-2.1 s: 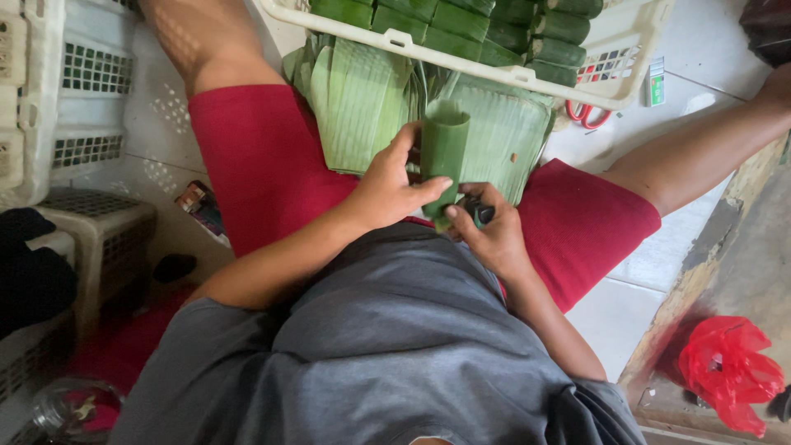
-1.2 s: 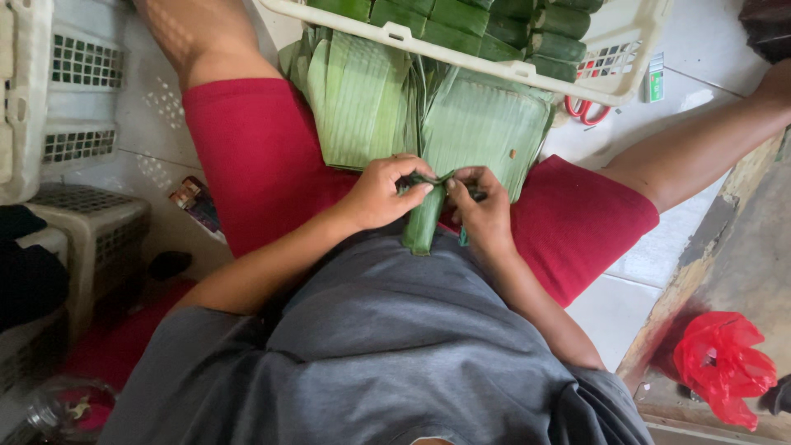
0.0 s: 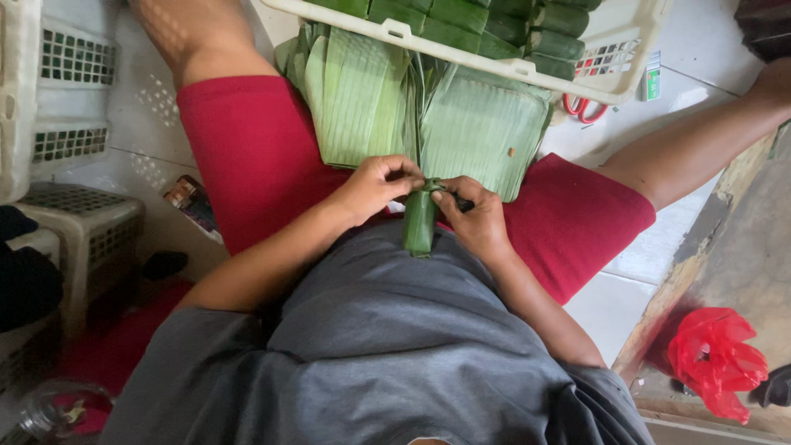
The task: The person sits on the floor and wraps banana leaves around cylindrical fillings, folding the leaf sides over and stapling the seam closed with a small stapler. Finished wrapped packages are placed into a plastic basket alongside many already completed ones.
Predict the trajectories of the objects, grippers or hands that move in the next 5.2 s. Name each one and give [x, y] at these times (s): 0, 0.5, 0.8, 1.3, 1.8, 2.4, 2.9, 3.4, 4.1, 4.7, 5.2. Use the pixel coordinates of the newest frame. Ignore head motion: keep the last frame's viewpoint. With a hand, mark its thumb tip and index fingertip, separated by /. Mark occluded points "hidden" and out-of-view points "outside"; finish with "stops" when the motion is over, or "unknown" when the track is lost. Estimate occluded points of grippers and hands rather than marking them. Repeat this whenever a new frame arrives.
small teal and black stapler: [462, 203] [470, 193] [461, 210] [446, 202] [438, 204] [483, 163] [447, 197] [516, 159] [514, 174] [494, 160] [411, 130]
banana leaf wrapped package: [420, 219] [427, 211] [417, 200] [406, 209] [404, 214] [414, 177] [409, 162] hidden hidden hidden hidden
left hand: [426, 181]/[427, 179] [429, 170]/[431, 176] [423, 154]/[431, 168] [427, 174]/[427, 179] [428, 182]/[426, 181] [408, 140]/[425, 144] [397, 119]/[414, 118] outside [370, 91]/[339, 47] [338, 77]/[321, 68] [343, 78]/[323, 57]
right hand: [437, 195]/[440, 188] [446, 176]/[447, 179] [456, 177]/[450, 171] [428, 221]/[442, 174] [419, 216]/[440, 182] [474, 173]/[473, 146] [426, 196]/[437, 187] [507, 149]/[516, 139] [494, 142]/[496, 132] [475, 140]/[477, 135] [382, 125]/[403, 115]

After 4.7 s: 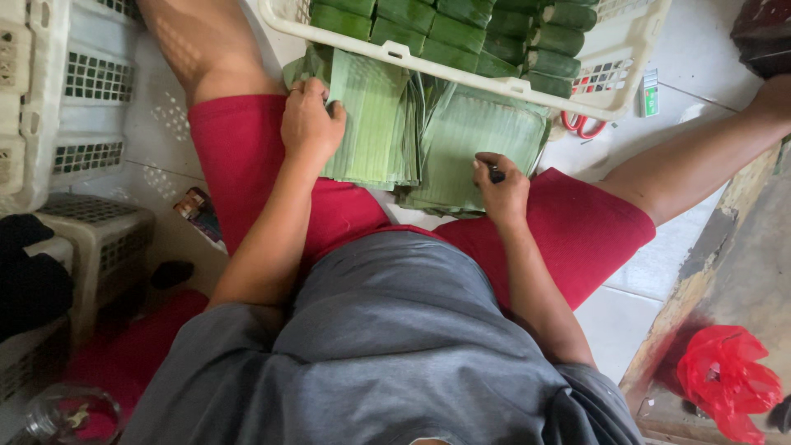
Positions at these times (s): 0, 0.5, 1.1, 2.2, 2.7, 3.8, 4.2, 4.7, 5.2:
small teal and black stapler: [494, 174] [412, 144] [471, 172] [550, 19] hidden [488, 169] [485, 182] [484, 188] [465, 201]
narrow banana leaf strip: [368, 117] [362, 121] [408, 133] [421, 153] [424, 157] [426, 151] [427, 165] [446, 155] [424, 180]
short green leaf-covered roll: hidden hidden hidden hidden outside [446, 144] [438, 151] [445, 164] [427, 182]
left hand: [342, 94]/[326, 87] [347, 95]/[328, 76] [369, 111]/[347, 72] [418, 140]/[416, 146] [422, 150]/[422, 154] [421, 126]/[436, 123] [431, 143]/[438, 133] [432, 159]/[441, 156] [422, 157]/[428, 156]
right hand: [475, 155]/[478, 150] [384, 140]/[405, 131] [446, 157]/[452, 153] outside outside [471, 157]/[469, 125] [461, 166]/[463, 143] [458, 171]/[472, 169] [435, 200]/[445, 178]

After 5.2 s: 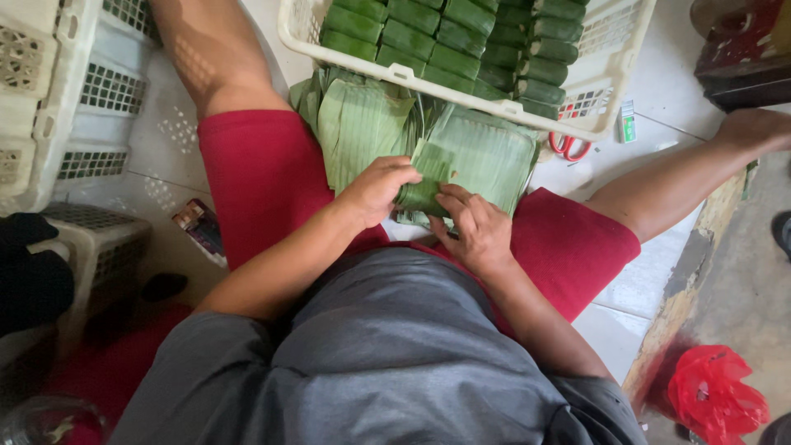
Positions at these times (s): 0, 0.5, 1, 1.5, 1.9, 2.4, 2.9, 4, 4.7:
small teal and black stapler: [461, 217] [444, 229] [484, 209] [502, 206] [510, 206] [508, 207] [496, 216] [486, 210] [469, 209]
narrow banana leaf strip: [424, 193] [411, 218] [462, 174] [499, 168] [520, 168] [517, 171] [482, 173] hidden hidden
short green leaf-covered roll: [424, 198] [411, 218] [462, 174] [499, 168] [520, 168] [517, 171] [482, 173] hidden hidden
wide banana leaf wrapper: [482, 157] [482, 157] [482, 157] [471, 159] [478, 167] [477, 163] [456, 162] [432, 177] [441, 186]
left hand: [419, 175]/[425, 174] [416, 221]/[413, 213] [448, 152]/[452, 136] [443, 154]/[444, 134] [458, 165]/[455, 129] [484, 167]/[469, 158] [429, 153]/[451, 153] [436, 194]/[436, 176] [431, 199]/[440, 170]
right hand: [432, 215]/[443, 193] [426, 231]/[429, 208] [459, 171]/[464, 154] [495, 153]/[506, 141] [519, 152]/[538, 141] [517, 152]/[535, 143] [488, 181]/[499, 163] [466, 194]/[466, 179] [442, 209]/[457, 178]

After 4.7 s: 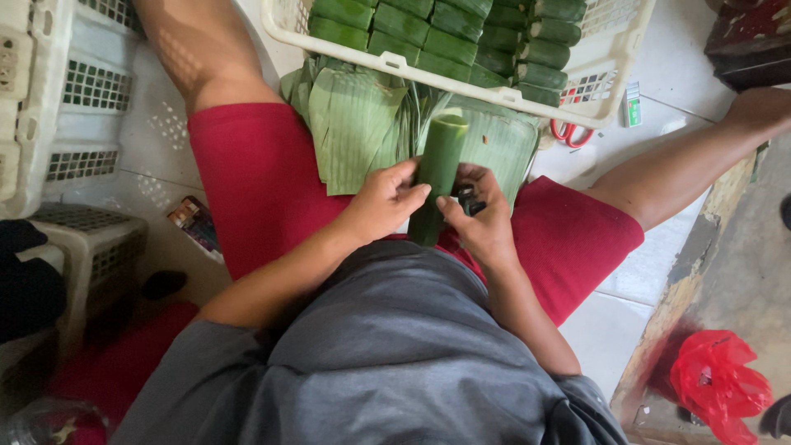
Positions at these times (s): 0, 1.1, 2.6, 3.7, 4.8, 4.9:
small teal and black stapler: [468, 200] [462, 212] [462, 207] [432, 218] [465, 232] [496, 183]
wide banana leaf wrapper: [438, 179] [425, 221] [415, 209] [379, 241] [420, 174] [416, 180]
left hand: [429, 191]/[438, 160] [429, 167]/[439, 163] [419, 161]/[435, 176] [430, 208]/[418, 205] [425, 191]/[414, 144] [419, 196]/[410, 151]
right hand: [440, 200]/[456, 169] [452, 166]/[453, 169] [454, 164]/[451, 167] [420, 232]/[438, 208] [452, 194]/[451, 187] [473, 162]/[474, 159]

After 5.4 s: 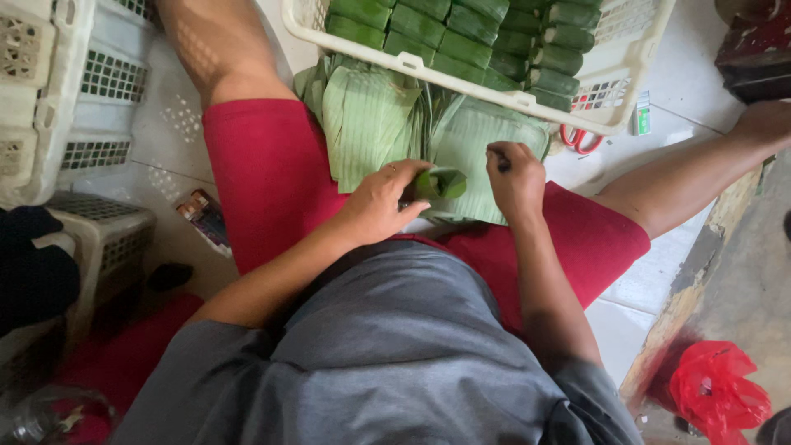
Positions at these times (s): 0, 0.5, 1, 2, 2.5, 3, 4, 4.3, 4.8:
small teal and black stapler: [502, 162] [530, 229] [491, 215] [472, 230] [470, 232] [469, 228] [436, 226] [433, 223] [504, 191]
wide banana leaf wrapper: [438, 185] [448, 203] [445, 226] [431, 243] [428, 251] [427, 231] [404, 238] [400, 239] [408, 184]
left hand: [425, 204]/[427, 166] [434, 218]/[442, 179] [453, 209]/[449, 188] [436, 224]/[426, 199] [435, 228]/[428, 219] [430, 187]/[438, 199] [427, 206]/[423, 204] [428, 204]/[424, 202] [414, 168]/[421, 135]
right hand: [487, 145]/[489, 139] [505, 202]/[502, 187] [464, 205]/[472, 189] [447, 224]/[450, 217] [447, 224]/[449, 216] [458, 204]/[454, 203] [422, 238]/[438, 206] [423, 234]/[438, 210] [499, 189]/[494, 186]

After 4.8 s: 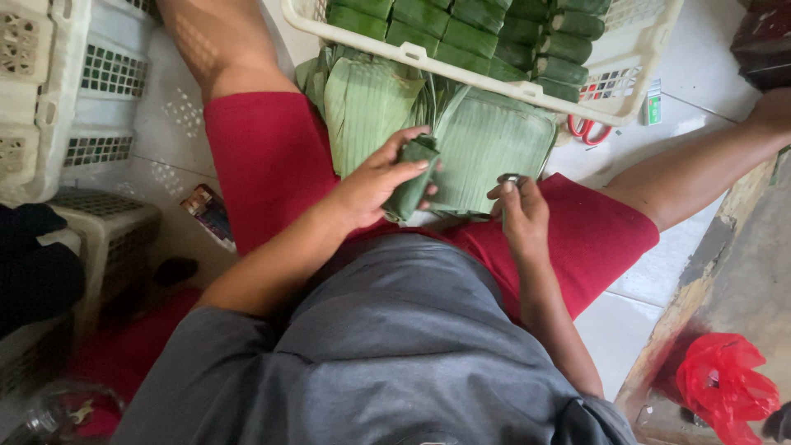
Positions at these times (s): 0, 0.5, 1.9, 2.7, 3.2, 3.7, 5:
small teal and black stapler: [509, 183] [447, 174] [465, 172] [470, 173] [471, 177] [442, 185] [572, 86]
pale green banana leaf piece: [371, 114] [371, 114] [434, 143] [422, 158] [422, 165] [417, 162] [416, 154]
left hand: [418, 161]/[425, 127] [131, 78]/[154, 59] [403, 127]/[408, 112] [412, 137]/[425, 125] [416, 143]/[428, 122] [422, 140]/[434, 124] [422, 129]/[432, 132]
right hand: [505, 182]/[499, 179] [429, 163]/[434, 160] [439, 148]/[437, 140] [444, 163]/[446, 161] [451, 174]/[450, 156] [433, 175]/[433, 145] [533, 116]/[540, 76]

